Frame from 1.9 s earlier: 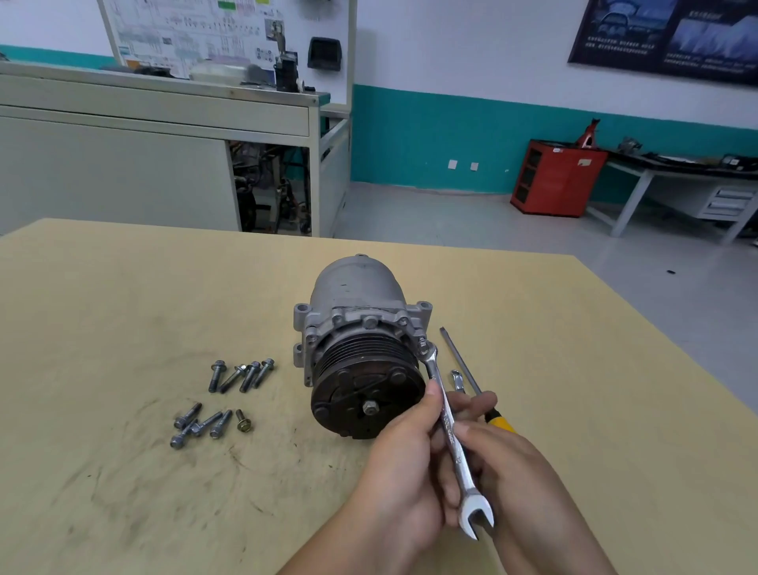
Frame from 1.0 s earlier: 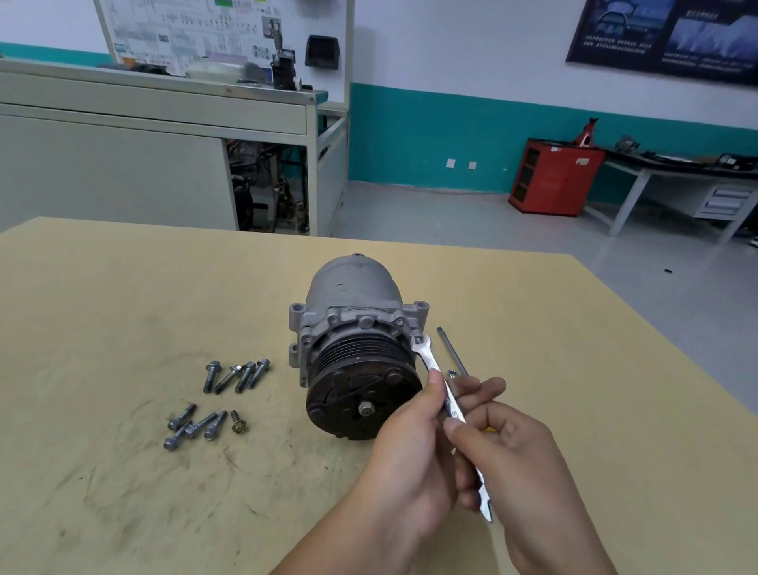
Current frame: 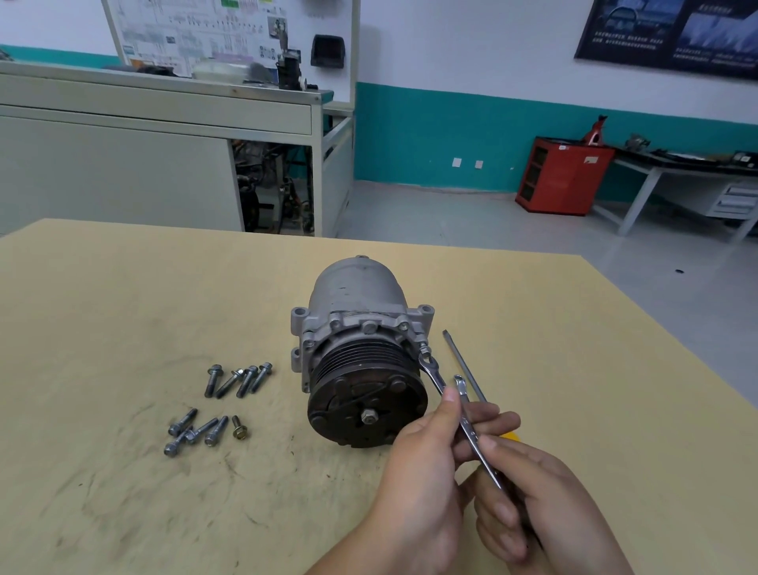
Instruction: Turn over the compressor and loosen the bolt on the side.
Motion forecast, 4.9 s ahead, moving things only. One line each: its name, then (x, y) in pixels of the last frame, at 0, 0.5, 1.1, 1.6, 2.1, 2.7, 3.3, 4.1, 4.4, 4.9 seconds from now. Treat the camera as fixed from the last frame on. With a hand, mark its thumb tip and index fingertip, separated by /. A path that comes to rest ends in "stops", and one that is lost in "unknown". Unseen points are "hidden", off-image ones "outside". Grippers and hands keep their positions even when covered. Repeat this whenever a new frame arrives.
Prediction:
silver open-end wrench: (473, 439) (474, 436) (479, 437) (483, 438) (484, 439) (476, 436) (462, 444) (464, 438) (459, 439) (448, 448)
left hand: (457, 383)/(501, 413) (455, 379)/(501, 408) (443, 380)/(496, 413) (450, 383)/(506, 423) (469, 385)/(509, 422) (465, 380)/(511, 422) (450, 375)/(503, 429) (468, 393)/(495, 430) (461, 389)/(491, 428) (446, 378)/(483, 425)
right hand: (470, 440)/(453, 473) (468, 433)/(457, 467) (504, 461)/(472, 448) (525, 481)/(469, 457) (472, 435)/(486, 480) (472, 440)/(485, 497) (449, 434)/(445, 487) (448, 422)/(433, 456) (443, 419)/(432, 453) (432, 436)/(422, 463)

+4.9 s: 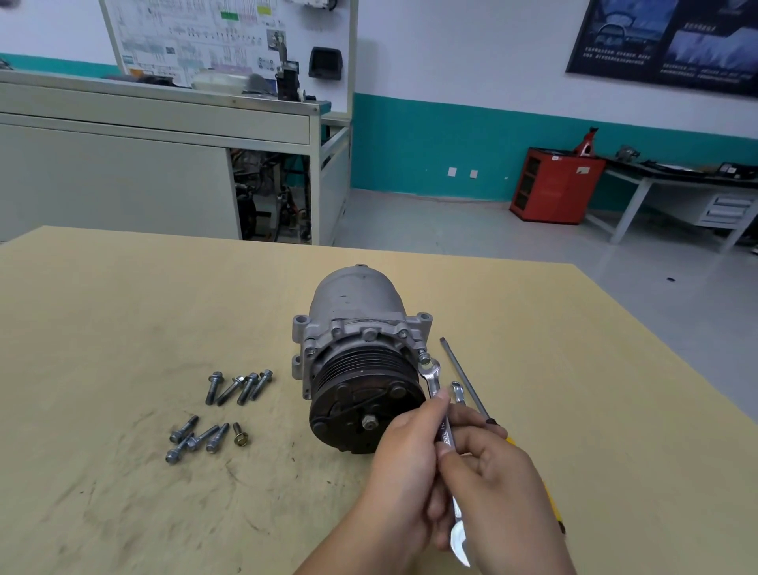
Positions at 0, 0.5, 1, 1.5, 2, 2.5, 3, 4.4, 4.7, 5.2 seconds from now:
silver open-end wrench: (448, 453) (459, 442) (464, 441) (474, 440) (481, 434) (482, 437) (487, 429) (470, 425) (458, 441) (450, 450)
left hand: (445, 384)/(482, 430) (457, 394)/(493, 430) (454, 389)/(493, 433) (459, 392)/(503, 435) (464, 386)/(496, 402) (461, 385)/(495, 405) (452, 385)/(484, 406) (449, 374)/(476, 405) (458, 386)/(481, 413) (444, 393)/(476, 414)
right hand: (432, 441)/(422, 468) (441, 423)/(434, 434) (449, 431)/(431, 447) (460, 432)/(436, 448) (473, 417)/(467, 451) (473, 431)/(462, 467) (534, 466)/(494, 432) (467, 411)/(463, 417) (436, 423)/(440, 450) (434, 433)/(437, 484)

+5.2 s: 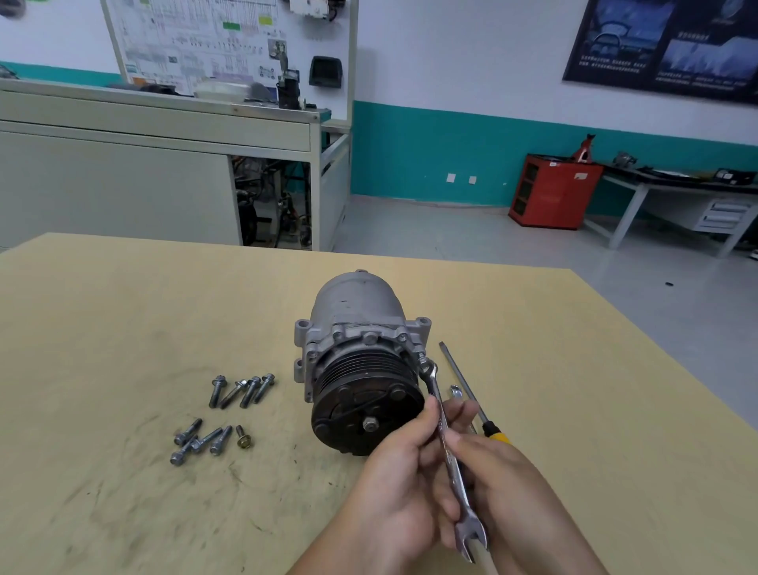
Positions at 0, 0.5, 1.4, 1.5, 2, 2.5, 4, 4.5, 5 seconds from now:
silver open-end wrench: (449, 451) (466, 445) (458, 440) (446, 443) (471, 440) (474, 439) (469, 453) (497, 425) (456, 380)
left hand: (443, 395)/(473, 416) (455, 398)/(483, 414) (451, 390)/(483, 422) (450, 395)/(477, 427) (451, 394)/(484, 404) (457, 393)/(483, 401) (444, 394)/(477, 400) (433, 397)/(478, 401) (394, 433)/(427, 434)
right hand: (433, 434)/(436, 484) (444, 444)/(457, 471) (431, 434)/(450, 468) (421, 443)/(445, 477) (454, 434)/(461, 470) (460, 427)/(450, 456) (449, 443)/(476, 466) (474, 418)/(464, 418) (417, 355)/(437, 364)

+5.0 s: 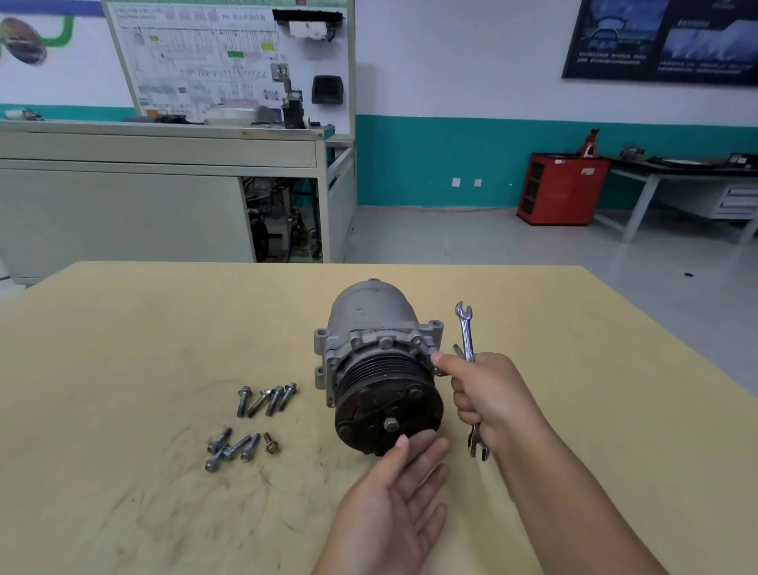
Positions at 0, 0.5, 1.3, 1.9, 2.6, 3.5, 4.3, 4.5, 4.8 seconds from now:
silver open-end wrench: (471, 379) (450, 454) (476, 390) (452, 427) (473, 382) (477, 360) (464, 390) (428, 411) (436, 410)
gray compressor with black pulley: (380, 364) (380, 364) (380, 364) (384, 367) (391, 370) (392, 379) (353, 383) (351, 381) (365, 381)
silver bolt: (437, 359) (398, 424) (250, 466) hidden hidden hidden hidden hidden hidden
left hand: (414, 433)/(446, 432) (404, 443)/(421, 431) (276, 447)/(269, 414) (323, 326)/(332, 316) (318, 356)/(331, 350) (396, 372)/(361, 293) (335, 336)/(338, 305) (320, 342)/(329, 309) (333, 330)/(352, 319)
right hand: (432, 357)/(452, 364) (403, 425)/(400, 454) (455, 373)/(446, 378) (429, 371)/(431, 390) (444, 352)/(450, 374) (447, 342)/(446, 360) (441, 349)/(425, 373) (409, 353)/(395, 399) (416, 345)/(409, 394)

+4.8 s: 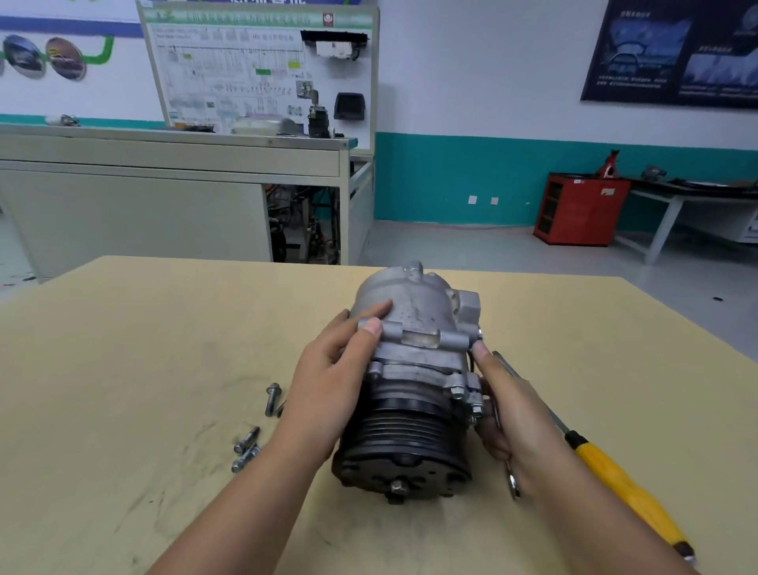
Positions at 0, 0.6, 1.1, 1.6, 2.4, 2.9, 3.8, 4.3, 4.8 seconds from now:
silver open-end wrench: (496, 414) (516, 403) (510, 395) (527, 389) (525, 488) (518, 488) (517, 481) (515, 477) (523, 476)
gray compressor with black pulley: (411, 379) (430, 385) (424, 367) stops
left hand: (384, 316)/(405, 305) (382, 321)/(409, 305) (383, 304)/(400, 291) (392, 348)/(416, 367) (542, 471)/(575, 504) (546, 482)/(573, 515) (539, 467)/(574, 511) (543, 462)/(569, 505) (547, 482)/(590, 526)
right hand: (471, 339)/(462, 395) (479, 341)/(503, 392) (496, 344)/(472, 374) (505, 342)/(502, 368) (476, 425)/(490, 448) (480, 424)/(486, 450) (463, 407)/(488, 448) (465, 401)/(480, 440) (470, 395)/(472, 434)

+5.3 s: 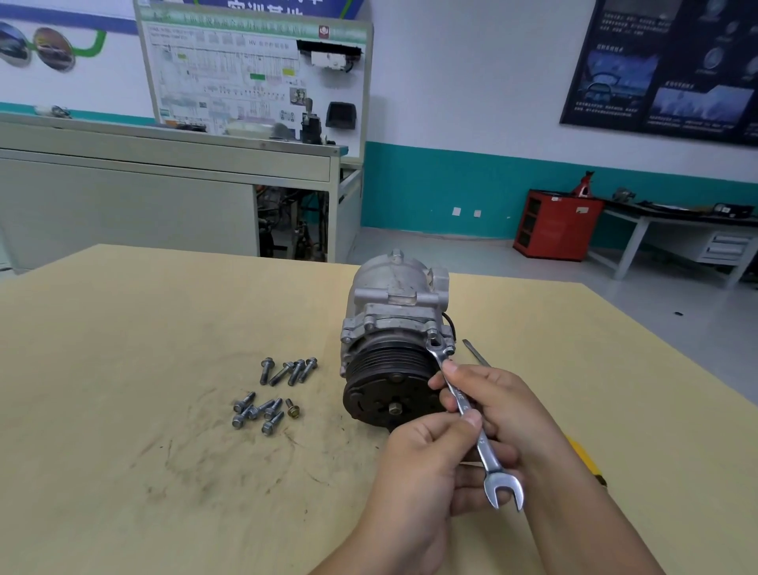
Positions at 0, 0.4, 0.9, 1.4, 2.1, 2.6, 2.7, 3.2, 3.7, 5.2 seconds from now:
left hand: (480, 411)/(500, 437) (484, 415)/(502, 443) (479, 402)/(502, 431) (470, 394)/(500, 425) (459, 394)/(481, 420) (466, 407)/(494, 435) (470, 407)/(499, 436) (475, 403)/(507, 436) (475, 402)/(507, 436) (486, 405)/(502, 426)

